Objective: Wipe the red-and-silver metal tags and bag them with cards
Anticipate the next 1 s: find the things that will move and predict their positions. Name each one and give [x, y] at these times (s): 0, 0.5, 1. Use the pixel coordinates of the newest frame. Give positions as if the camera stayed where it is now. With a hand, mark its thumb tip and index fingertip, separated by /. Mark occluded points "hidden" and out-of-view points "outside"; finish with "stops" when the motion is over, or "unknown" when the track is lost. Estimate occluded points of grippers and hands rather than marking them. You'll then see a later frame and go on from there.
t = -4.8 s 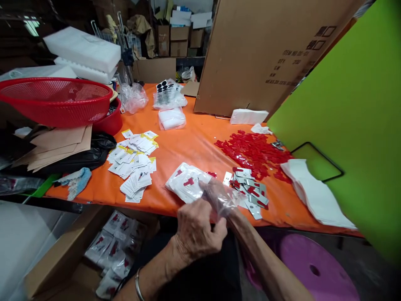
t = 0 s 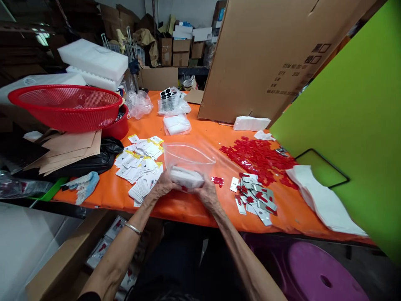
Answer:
right hand: [188, 186]/[192, 170] [198, 190]/[201, 169] [202, 143]/[196, 147]

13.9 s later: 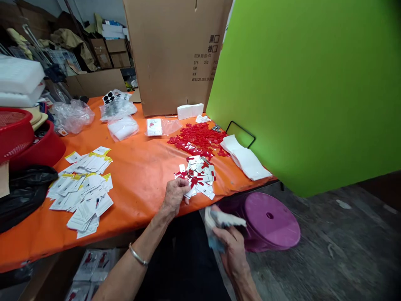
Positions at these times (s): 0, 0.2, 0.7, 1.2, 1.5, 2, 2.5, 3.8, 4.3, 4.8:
blue and white cloth: [219, 226] [190, 213] [190, 210] [161, 244] [185, 227] [202, 204] [169, 213] [167, 229] [178, 235] [211, 219]
red-and-silver metal tag: hidden [184, 197] [176, 213] [155, 191] [146, 182] [137, 166] stops
red-and-silver metal tag: hidden hidden hidden hidden hidden hidden hidden [154, 194] [142, 169] [142, 169]
left hand: [192, 184]/[191, 185] [189, 206]/[184, 197] [174, 213]/[165, 202] [164, 216]/[161, 223] [143, 176]/[144, 181] [187, 186]/[186, 193] [168, 218]/[166, 201] [152, 183]/[155, 190] [188, 188]/[183, 183] [182, 183]/[180, 178]
right hand: [212, 223]/[208, 214] [191, 195]/[189, 198] [191, 193]/[190, 192] [158, 223]/[158, 230] [185, 207]/[185, 211] [204, 196]/[201, 195] [170, 211]/[173, 202] [164, 224]/[167, 223] [174, 230]/[176, 229] [204, 213]/[207, 213]

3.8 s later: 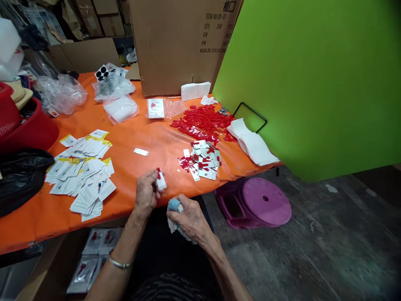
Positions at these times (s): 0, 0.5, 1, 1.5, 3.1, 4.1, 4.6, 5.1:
blue and white cloth: [175, 214] [185, 219] [219, 205] [195, 175] [231, 185] [222, 220] [213, 184] [194, 193]
red-and-silver metal tag: [160, 180] [146, 155] stops
red-and-silver metal tag: hidden hidden hidden [187, 180] [143, 154] stops
red-and-silver metal tag: hidden hidden hidden hidden hidden [211, 158] [206, 195] [163, 168]
left hand: [158, 169]/[161, 176] [194, 174]/[189, 169] [188, 169]/[186, 164] [197, 186]/[193, 174] [145, 153]/[143, 149] [205, 159]/[204, 161] [204, 199]/[195, 184] [194, 201]/[186, 184]
right hand: [172, 209]/[175, 208] [181, 214]/[183, 214] [213, 198]/[215, 198] [190, 171]/[194, 172] [225, 189]/[226, 174] [218, 216]/[217, 205] [215, 172]/[219, 168] [198, 189]/[200, 180]

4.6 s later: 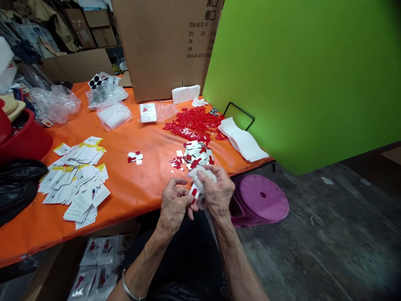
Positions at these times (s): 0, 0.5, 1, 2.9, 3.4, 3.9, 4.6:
blue and white cloth: [203, 182] [185, 192] [203, 184] [221, 176] [210, 179] [197, 181] [196, 195]
red-and-silver metal tag: [194, 193] [153, 169] [123, 152] stops
red-and-silver metal tag: hidden hidden hidden [122, 157] [112, 151] stops
left hand: [194, 197]/[186, 184] [185, 200]/[176, 184] [160, 168]/[161, 163] [127, 162]/[124, 157] [192, 164]/[194, 161] [191, 172]/[191, 179] [181, 190]/[181, 197]
right hand: [204, 171]/[208, 167] [188, 189]/[191, 180] [205, 184]/[201, 183] [214, 175]/[216, 166] [203, 158]/[199, 159] [194, 169]/[198, 167] [202, 171]/[199, 176]

